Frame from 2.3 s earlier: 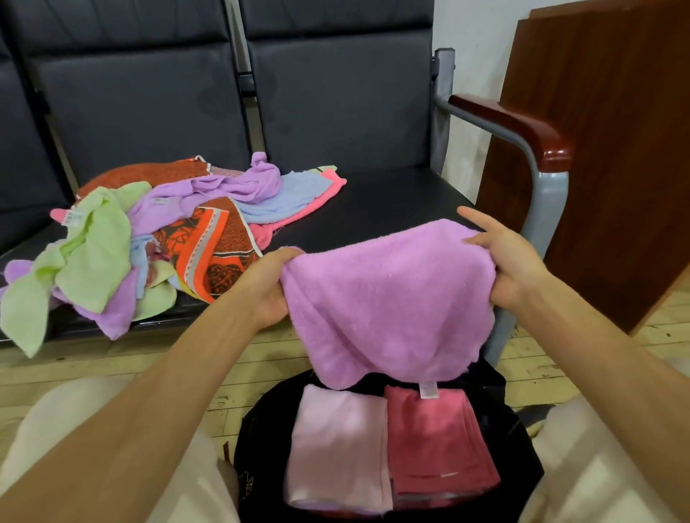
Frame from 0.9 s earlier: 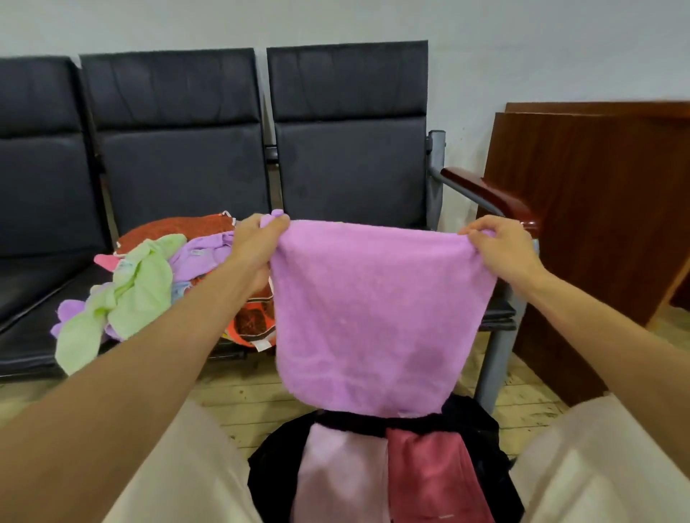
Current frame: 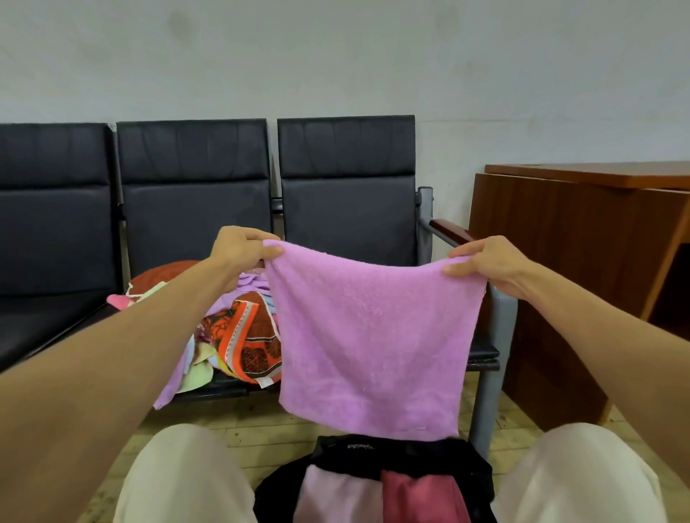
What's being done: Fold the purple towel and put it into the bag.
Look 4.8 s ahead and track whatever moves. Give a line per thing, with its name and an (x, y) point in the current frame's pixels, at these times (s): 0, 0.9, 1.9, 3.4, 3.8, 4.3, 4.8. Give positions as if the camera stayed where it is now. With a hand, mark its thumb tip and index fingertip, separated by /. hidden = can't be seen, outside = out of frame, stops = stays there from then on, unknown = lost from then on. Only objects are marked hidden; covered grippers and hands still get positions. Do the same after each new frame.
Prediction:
purple towel: (373, 345) (374, 314) (377, 345) (368, 340) (369, 337) (373, 346) (401, 347)
left hand: (277, 249)/(278, 242) (277, 224)/(274, 230) (325, 348)/(320, 349) (313, 348)/(295, 351) (309, 339)/(309, 334) (309, 314)/(311, 318) (389, 302)/(387, 306)
right hand: (443, 270)/(448, 258) (470, 237)/(465, 236) (441, 343)/(427, 336) (429, 331)/(453, 342) (426, 319)/(430, 325) (429, 343)/(430, 338) (432, 335)/(430, 337)

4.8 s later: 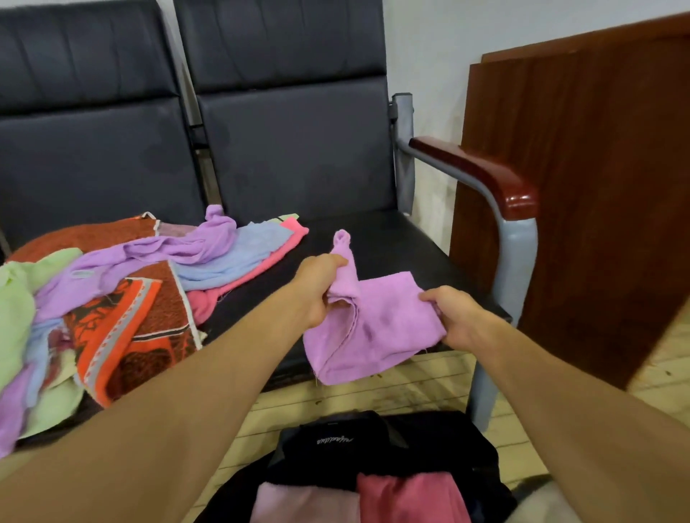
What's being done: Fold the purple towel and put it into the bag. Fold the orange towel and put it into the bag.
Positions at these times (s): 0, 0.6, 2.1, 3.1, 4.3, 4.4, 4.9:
purple towel: (372, 324) (383, 326) (380, 458) outside (413, 500) stops
orange patterned towel: (132, 329) (132, 329) (132, 329) (132, 329) (154, 327) (157, 332) (156, 333)
left hand: (348, 261)/(347, 266) (370, 300)/(373, 306) (333, 425)/(333, 435) outside/(372, 521) (128, 352)/(144, 333) (95, 342)/(107, 326) (102, 355)/(97, 348)
right hand: (417, 300)/(415, 303) (394, 287)/(408, 297) (411, 415)/(407, 421) (456, 521)/(466, 521) (211, 320)/(203, 325) (189, 318)/(182, 324) (180, 341)/(176, 331)

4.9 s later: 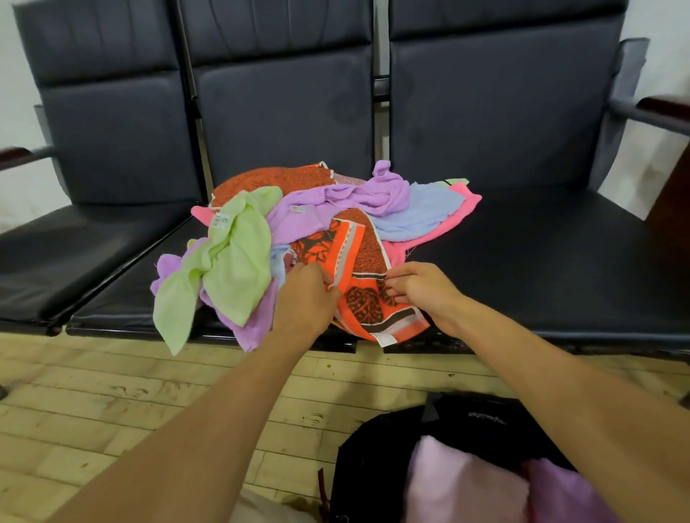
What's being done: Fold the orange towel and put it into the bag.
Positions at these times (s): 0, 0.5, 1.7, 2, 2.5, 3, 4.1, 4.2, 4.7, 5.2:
orange patterned towel: (356, 275) (373, 269) (516, 218) (536, 245) (490, 310) (458, 319) (543, 330) (542, 333) (523, 362) (543, 407)
left hand: (332, 284)/(325, 278) (353, 245)/(358, 246) (452, 254)/(456, 251) (502, 233)/(506, 247) (493, 270)/(501, 253) (522, 285)/(518, 284) (594, 333)/(602, 340) (580, 329)/(593, 333) (522, 318)/(537, 323) (493, 271)/(519, 274)
right hand: (393, 287)/(384, 277) (417, 243)/(405, 262) outside outside (583, 275)/(568, 313) (543, 286)/(536, 296) (625, 298)/(601, 247) (624, 303)/(605, 257) outside/(633, 322) outside

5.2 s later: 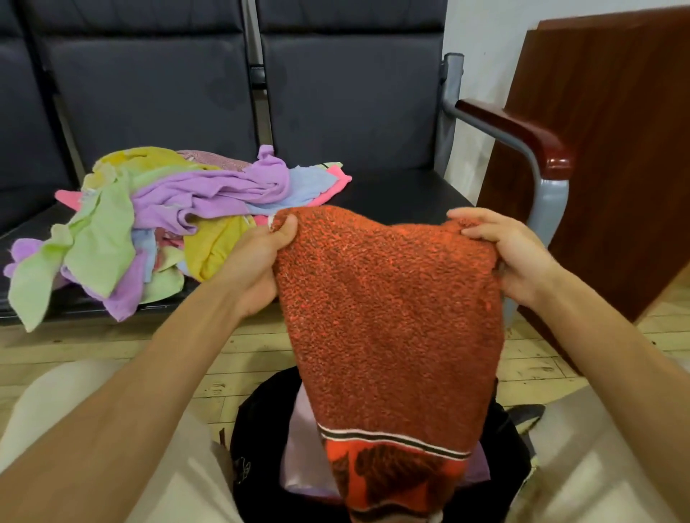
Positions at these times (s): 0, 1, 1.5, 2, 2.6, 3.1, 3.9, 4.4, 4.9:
orange patterned towel: (388, 334) (378, 286) (372, 286) (365, 290) (368, 264) (364, 200) (371, 245) (372, 256) (366, 258)
left hand: (301, 219)/(319, 220) (245, 208)/(257, 204) (252, 205)/(248, 199) (255, 224)/(260, 209) (249, 181)/(254, 197) (263, 130)/(271, 138) (286, 229)/(292, 230) (286, 249)/(291, 250) (299, 259)/(292, 260)
right hand: (461, 235)/(441, 217) (491, 212)/(491, 193) (500, 217)/(488, 202) (470, 234)/(477, 209) (488, 186)/(479, 189) (454, 109)/(444, 112) (467, 217)/(461, 221) (457, 253)/(463, 254) (426, 258)/(445, 264)

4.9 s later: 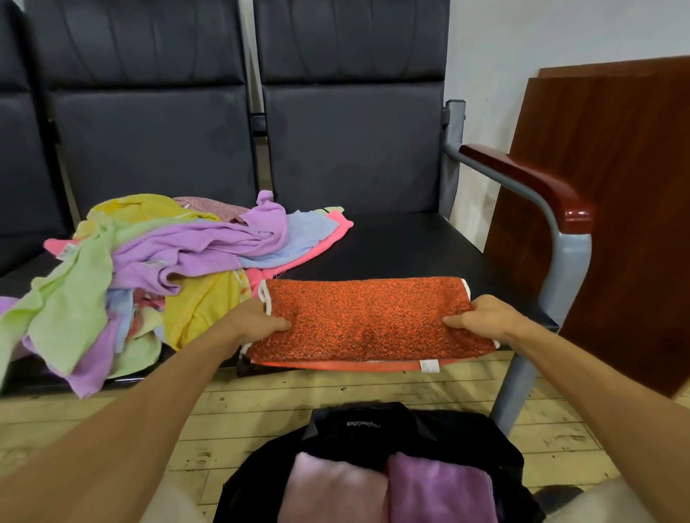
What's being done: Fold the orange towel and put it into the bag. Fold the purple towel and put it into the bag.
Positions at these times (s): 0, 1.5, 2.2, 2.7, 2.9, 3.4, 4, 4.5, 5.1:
orange patterned towel: (367, 321) (406, 304) (390, 310) (361, 424) (349, 442) (336, 514) (336, 522) (330, 483) (330, 483)
left hand: (291, 323)/(283, 323) (438, 305)/(444, 311) (337, 305)/(348, 314) (332, 396)/(336, 393) (317, 419)/(317, 424) (313, 493)/(301, 494) (308, 509)/(293, 501) (304, 390)/(309, 393) (170, 291)/(165, 279)
right hand: (434, 321)/(456, 326) (444, 278)/(420, 300) (421, 279)/(404, 279) (387, 398)/(377, 394) (379, 426)/(373, 415) (373, 498)/(382, 487) (373, 512)/(378, 508) (353, 370)/(353, 375) (235, 297)/(237, 295)

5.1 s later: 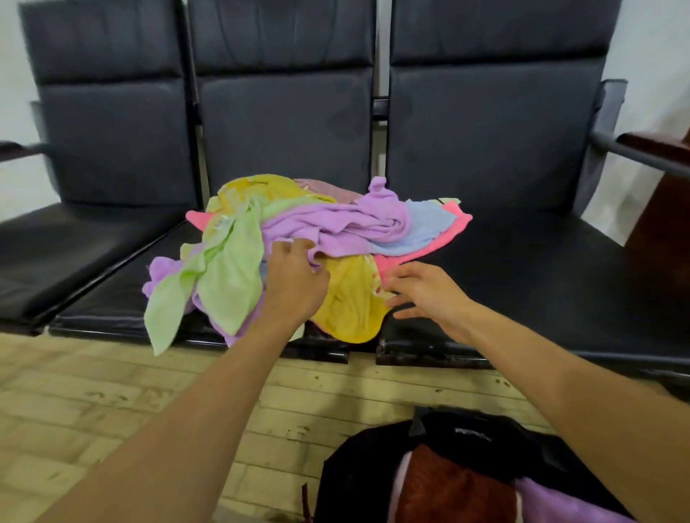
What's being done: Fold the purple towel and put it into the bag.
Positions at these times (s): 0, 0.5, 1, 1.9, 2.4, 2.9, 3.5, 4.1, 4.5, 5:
purple towel with white label: (302, 226) (301, 230) (310, 234) (376, 259) (446, 268) (408, 290) (446, 239) (531, 283) (554, 312) (538, 322)
left hand: (324, 270)/(316, 257) (320, 280)/(312, 270) (313, 254)/(310, 235) (332, 286)/(340, 261) (334, 287)/(346, 244) (345, 291)/(361, 256) (340, 284)/(352, 234) (414, 297)/(422, 248) (432, 296)/(431, 288) (478, 305)/(486, 301)
right hand: (386, 282)/(383, 281) (373, 286)/(368, 280) (371, 276)/(364, 284) (427, 238)/(426, 228) (550, 236)/(548, 244) (382, 308)/(395, 271) (502, 196)/(485, 206) (633, 246)/(603, 249) (583, 272)/(586, 269) (573, 284)/(555, 290)

